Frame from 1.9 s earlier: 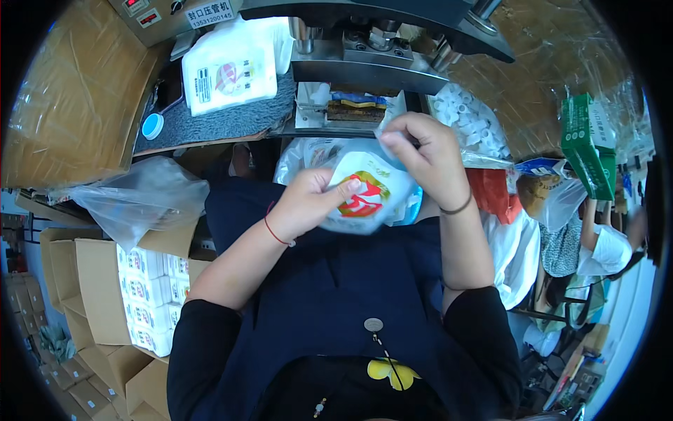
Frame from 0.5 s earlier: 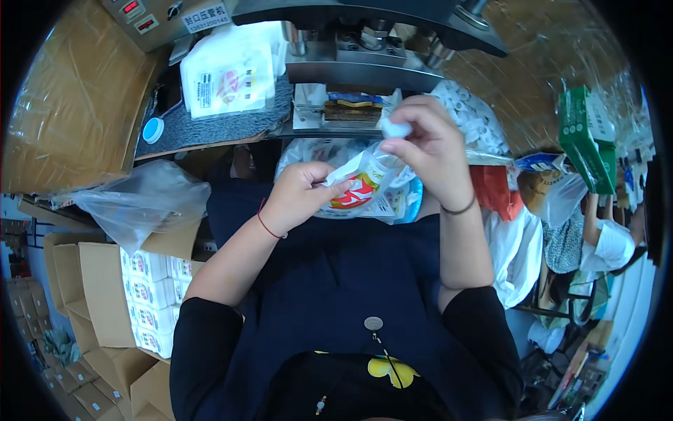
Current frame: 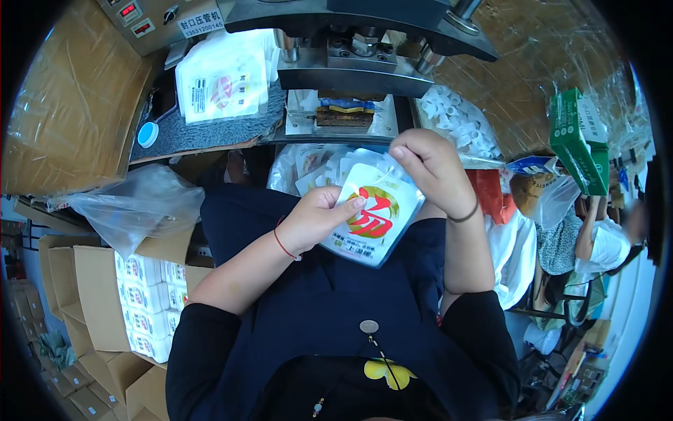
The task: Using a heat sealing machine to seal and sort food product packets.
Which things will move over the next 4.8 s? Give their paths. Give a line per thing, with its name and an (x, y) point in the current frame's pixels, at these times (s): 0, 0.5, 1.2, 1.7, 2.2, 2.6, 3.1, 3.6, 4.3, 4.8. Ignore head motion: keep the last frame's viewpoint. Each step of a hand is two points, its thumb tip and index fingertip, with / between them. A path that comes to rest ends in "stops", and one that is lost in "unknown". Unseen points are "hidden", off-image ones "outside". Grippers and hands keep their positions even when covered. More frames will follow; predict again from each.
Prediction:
printed white pouch: (372, 212) (347, 158) (356, 163) hidden hidden hidden hidden hidden hidden hidden
printed white pouch: (222, 88) (222, 88) (316, 169) (372, 212) (352, 161) (347, 163) (347, 163) hidden hidden hidden
printed white pouch: hidden hidden (222, 83) (222, 83) (222, 83) (222, 87) (341, 173) (362, 197) (351, 158) hidden
printed white pouch: hidden hidden hidden hidden hidden hidden (222, 83) (222, 83) (249, 132) (356, 195)
white plastic spout: hidden hidden hidden (387, 156) (349, 104) hidden hidden hidden hidden hidden
white plastic spout: hidden hidden hidden hidden hidden hidden (410, 138) (373, 140) hidden hidden
left hand: (366, 204)/(368, 212) (346, 155)/(352, 146) (317, 177)/(315, 173) (371, 206)/(373, 210) (351, 161)/(357, 151) (263, 124)/(253, 92) (324, 184)/(321, 179) (361, 197)/(368, 187) (258, 145)/(260, 126) (347, 188)/(354, 195)
right hand: (397, 154)/(397, 152) (438, 135)/(435, 122) (379, 144)/(377, 140) (395, 150)/(394, 148) (440, 133)/(436, 117) (437, 131)/(434, 115) (413, 145)/(410, 125) (435, 127)/(434, 112) (451, 136)/(448, 123) (379, 146)/(376, 141)

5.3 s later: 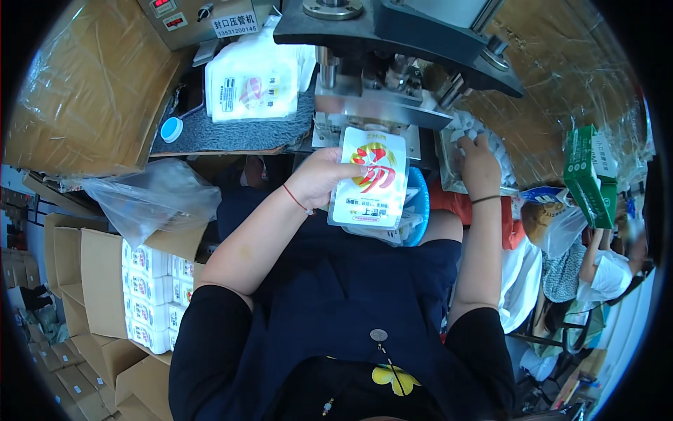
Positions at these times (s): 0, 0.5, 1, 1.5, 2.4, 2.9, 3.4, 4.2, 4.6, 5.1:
printed white pouch: (252, 91) (265, 138) (364, 206) (383, 220) (365, 177) hidden hidden hidden hidden hidden
printed white pouch: hidden (252, 88) (252, 88) (252, 88) (307, 161) (385, 237) (391, 225) (363, 183) (363, 183) hidden
printed white pouch: hidden hidden hidden hidden (250, 88) (250, 88) (250, 88) (256, 94) (353, 176) (383, 217)
white plastic spout: hidden hidden (451, 166) (402, 170) hidden hidden hidden hidden hidden hidden
white plastic spout: hidden hidden hidden hidden hidden hidden hidden hidden (416, 166) (400, 164)
left hand: (369, 168)/(373, 162) (279, 155)/(279, 134) (358, 211)/(348, 211) (380, 223)/(388, 216) (300, 159)/(303, 161) (382, 217)/(387, 225) (385, 226)/(391, 223) (280, 146)/(282, 116) (335, 189)/(331, 188) (377, 220)/(385, 213)
right hand: (463, 157)/(464, 146) (468, 150)/(469, 140) (453, 165)/(452, 158) (448, 160)/(450, 150) (423, 184)/(420, 180) (406, 183)/(408, 181) (432, 164)/(429, 154) (464, 154)/(466, 144) (415, 170)/(416, 161) (442, 149)/(439, 140)

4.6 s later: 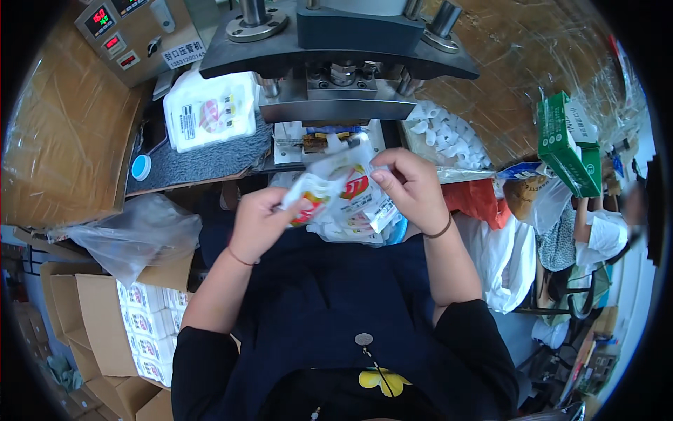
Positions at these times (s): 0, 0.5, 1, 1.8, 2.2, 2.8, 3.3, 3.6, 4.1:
printed white pouch: (321, 187) (357, 222) (309, 189) hidden hidden hidden hidden hidden hidden
printed white pouch: (210, 114) (210, 114) (196, 128) (336, 216) (344, 232) (339, 232) (333, 235) (318, 234) (273, 248)
white plastic spout: (379, 168) (364, 168) hidden hidden hidden hidden hidden hidden hidden
white plastic spout: hidden hidden hidden (356, 160) (350, 181) (343, 182) (342, 187) (319, 183) (260, 197)
left hand: (303, 204)/(300, 203) (350, 228)/(357, 219) (248, 153)/(236, 132) (304, 214)/(300, 218) (325, 235)/(325, 232) (333, 245)/(338, 224) (331, 249)/(335, 230) (314, 248)/(315, 224) (276, 263)/(274, 236)
right hand: (377, 172)/(378, 163) (405, 145)/(401, 135) (402, 137)/(404, 136) (346, 173)/(356, 162) (353, 173)/(366, 171) (409, 146)/(410, 136) (405, 142)/(403, 132) (422, 141)/(426, 131) (330, 224)/(328, 216)

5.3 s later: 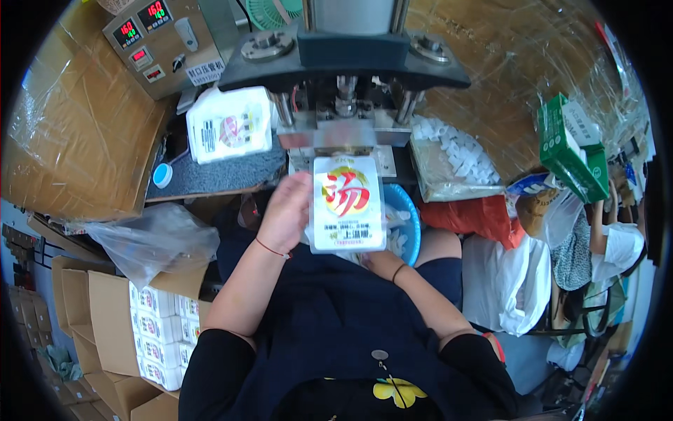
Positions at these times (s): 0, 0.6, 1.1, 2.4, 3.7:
printed white pouch: (229, 127) (229, 127) (229, 127) (326, 232) (354, 200)
printed white pouch: hidden hidden hidden (250, 141) (220, 132)
left hand: (307, 182)/(311, 179) (309, 289)/(304, 286) (282, 252)/(274, 249) (313, 243)/(309, 245) (258, 157)/(242, 133)
right hand: (363, 261)/(363, 253) (343, 299)/(332, 294) (344, 279)/(344, 266) (359, 214)/(368, 208) (451, 160)/(451, 147)

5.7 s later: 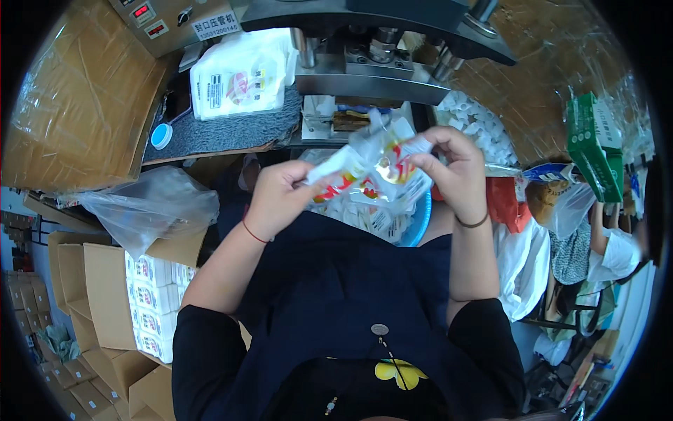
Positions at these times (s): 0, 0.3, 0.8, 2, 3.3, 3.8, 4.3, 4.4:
printed white pouch: (345, 173) (385, 213) (363, 166) (377, 171) hidden hidden hidden hidden
printed white pouch: (238, 86) (238, 86) (238, 86) (390, 219) (365, 175) (366, 167) stops
printed white pouch: hidden hidden hidden (239, 83) (239, 83) (239, 83) (291, 148) (337, 173)
white plastic spout: (421, 145) (412, 163) hidden hidden hidden hidden hidden hidden
white plastic spout: hidden hidden hidden (420, 152) (367, 116) hidden hidden hidden
white plastic spout: hidden hidden hidden hidden hidden hidden (450, 157) (414, 155)
left hand: (322, 178)/(321, 178) (371, 208)/(378, 211) (342, 151)/(339, 137) (383, 211)/(385, 218) (361, 170)/(368, 159) (329, 137)/(320, 125) (282, 155)/(289, 151) (329, 179)/(326, 174)
right hand: (427, 150)/(424, 141) (416, 154)/(411, 151) (456, 137)/(455, 124) (418, 157)/(416, 153) (456, 137)/(457, 127) (459, 138)/(456, 123) (455, 155)/(449, 145) (411, 154)/(409, 145)

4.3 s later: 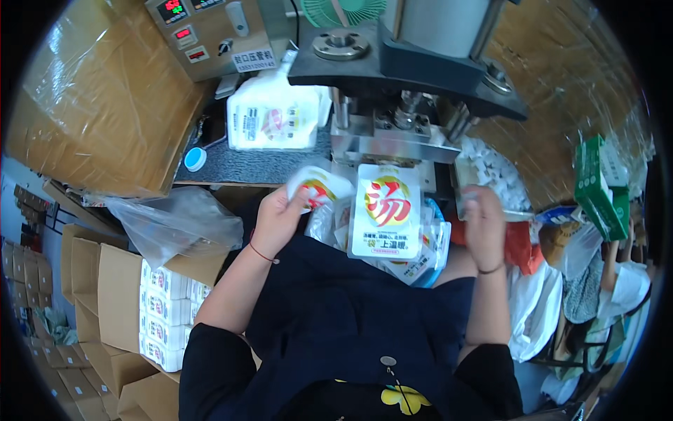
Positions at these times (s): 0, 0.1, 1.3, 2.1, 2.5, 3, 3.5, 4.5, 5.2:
printed white pouch: (319, 187) (360, 214) (382, 210) (382, 210) hidden hidden hidden hidden hidden
printed white pouch: (272, 121) (272, 121) (267, 123) (402, 268) (398, 260) (384, 209) (386, 211) hidden hidden
printed white pouch: hidden hidden hidden (274, 122) (274, 122) (274, 122) (296, 165) (413, 258) (408, 261)
white plastic spout: (466, 203) (432, 201) hidden hidden hidden hidden hidden hidden hidden
white plastic spout: hidden hidden hidden (421, 221) (426, 214) (390, 156) hidden hidden hidden
left hand: (310, 193)/(317, 189) (352, 219)/(350, 214) (298, 158)/(285, 128) (396, 254)/(403, 259) (395, 264)/(396, 262) (385, 203)/(391, 197) (304, 189)/(306, 168) (399, 257)/(406, 264) (396, 270)/(404, 265)
right hand: (470, 201)/(466, 192) (429, 200)/(428, 192) (477, 178)/(479, 169) (428, 210)/(423, 208) (426, 209)/(422, 205) (447, 201)/(447, 200) (440, 219)/(442, 217) (433, 204)/(430, 200) (434, 212)/(426, 207)

